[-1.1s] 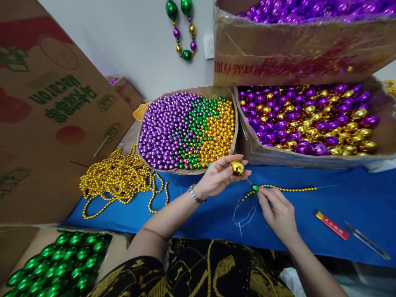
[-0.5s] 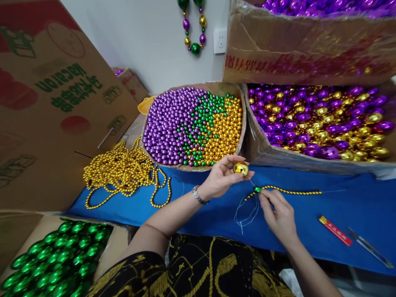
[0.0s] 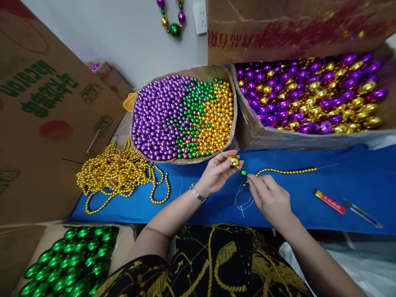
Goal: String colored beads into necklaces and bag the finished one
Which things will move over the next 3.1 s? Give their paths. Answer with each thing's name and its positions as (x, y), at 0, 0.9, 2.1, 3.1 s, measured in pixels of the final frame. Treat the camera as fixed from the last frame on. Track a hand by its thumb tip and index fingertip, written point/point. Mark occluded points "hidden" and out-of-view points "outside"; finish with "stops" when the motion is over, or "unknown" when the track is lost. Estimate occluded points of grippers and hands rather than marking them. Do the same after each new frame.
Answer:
large gold bead: (235, 163) (241, 164) (222, 176) hidden
small green bead: (244, 172) (244, 173) (230, 184) hidden
long threaded needle: (235, 164) (238, 158) (218, 171) (204, 175)
small purple bead: hidden hidden (200, 158) (214, 182)
left hand: (233, 160)/(235, 153) (193, 139)/(193, 140) (198, 157)/(199, 155) (197, 178)/(199, 177)
right hand: (250, 182)/(248, 175) (246, 182)/(244, 178) (236, 192)/(233, 188) (215, 184)/(208, 177)

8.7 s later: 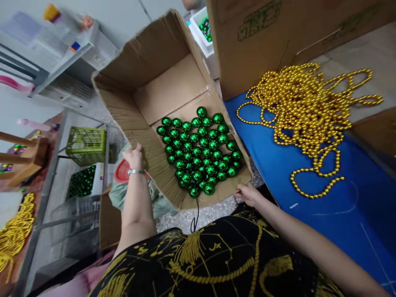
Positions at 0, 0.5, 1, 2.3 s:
cardboard box of large green beads: (173, 116) (193, 127) (193, 135) (200, 134)
right hand: (239, 188)/(240, 182) (239, 185)/(240, 182) (236, 180)/(237, 179) (226, 187)/(227, 178)

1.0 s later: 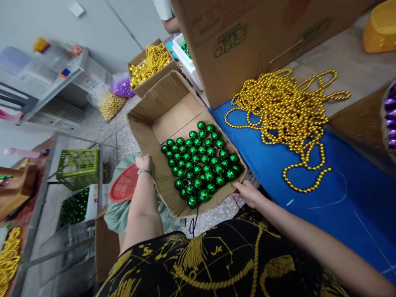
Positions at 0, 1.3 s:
left hand: (150, 150)/(146, 150) (215, 190)/(219, 184)
right hand: (231, 184)/(232, 182) (222, 192)/(222, 182)

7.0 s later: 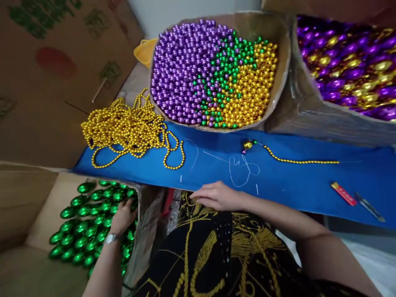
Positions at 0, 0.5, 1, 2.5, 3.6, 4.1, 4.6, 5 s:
long threaded needle: (215, 156) (215, 156) (229, 159) (229, 170) (237, 163) (275, 156) (274, 153) (249, 148)
large green bead: hidden (167, 160) (197, 150) (213, 159) (239, 165) (273, 163) (270, 160) (252, 158)
left hand: (135, 207)/(133, 201) (153, 161)/(159, 149) (191, 147)/(196, 138) (220, 174)/(211, 148) (216, 138)/(218, 125) (231, 124)/(234, 124) (245, 117)/(248, 118) (238, 129)/(240, 124)
right hand: (198, 202)/(190, 199) (227, 166)/(223, 162) (243, 174)/(237, 166) (239, 178)/(234, 173) (247, 175)/(245, 179) (279, 176)/(278, 179) (279, 175)/(275, 175) (266, 175)/(262, 171)

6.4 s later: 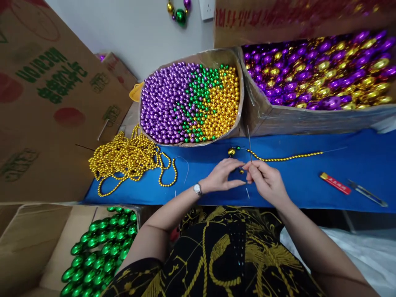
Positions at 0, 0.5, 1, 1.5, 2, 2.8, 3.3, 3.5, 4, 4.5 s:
long threaded needle: (250, 149) outside (364, 154) (264, 159) (251, 164) (252, 167) (249, 168) stops
large purple bead: hidden hidden hidden (245, 138) (234, 144) (239, 155) (236, 157) (238, 158) (238, 160) (235, 160)
left hand: (244, 185)/(246, 167) (234, 170)/(240, 157) (347, 103)/(349, 100) (246, 134)/(248, 128) (236, 142)/(229, 138) (247, 164)/(233, 148) (246, 166)/(232, 150) (244, 165)/(234, 151) (242, 168)/(233, 152) (241, 168)/(232, 152)
right hand: (249, 171)/(242, 171) (384, 163)/(367, 161) (335, 174)/(325, 166) (280, 181)/(272, 174) (266, 183)/(258, 178) (261, 180)/(255, 176) (260, 180)/(253, 177) stops

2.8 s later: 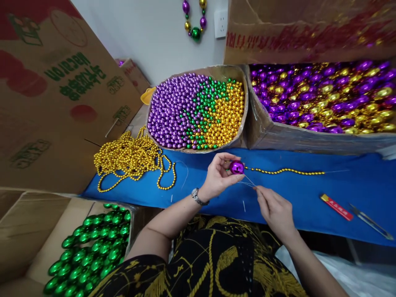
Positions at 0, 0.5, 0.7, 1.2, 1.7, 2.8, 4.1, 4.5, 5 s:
long threaded needle: (249, 180) (247, 180) (248, 180) (247, 182) (246, 182) (246, 170) (241, 172) (245, 175) (250, 170)
large purple bead: (237, 167) (234, 169) (236, 170) (236, 172) (233, 172) (253, 179) (249, 180) (249, 180) (256, 179)
small green bead: hidden hidden hidden hidden hidden hidden (229, 158) (239, 167) (252, 172)
left hand: (244, 177)/(233, 159) (242, 179)/(231, 161) (241, 178)/(232, 162) (239, 180)/(231, 164) (238, 181)/(231, 164) (220, 141)/(221, 137) (234, 160)/(228, 157) (247, 173)/(238, 165) (231, 128)/(231, 128)
right hand: (258, 194)/(252, 189) (256, 194)/(250, 191) (257, 194)/(250, 190) (256, 195)/(250, 192) (255, 193)/(250, 189) (260, 191)/(255, 188) (258, 191)/(253, 186) (258, 191)/(252, 184) (262, 188)/(260, 184)

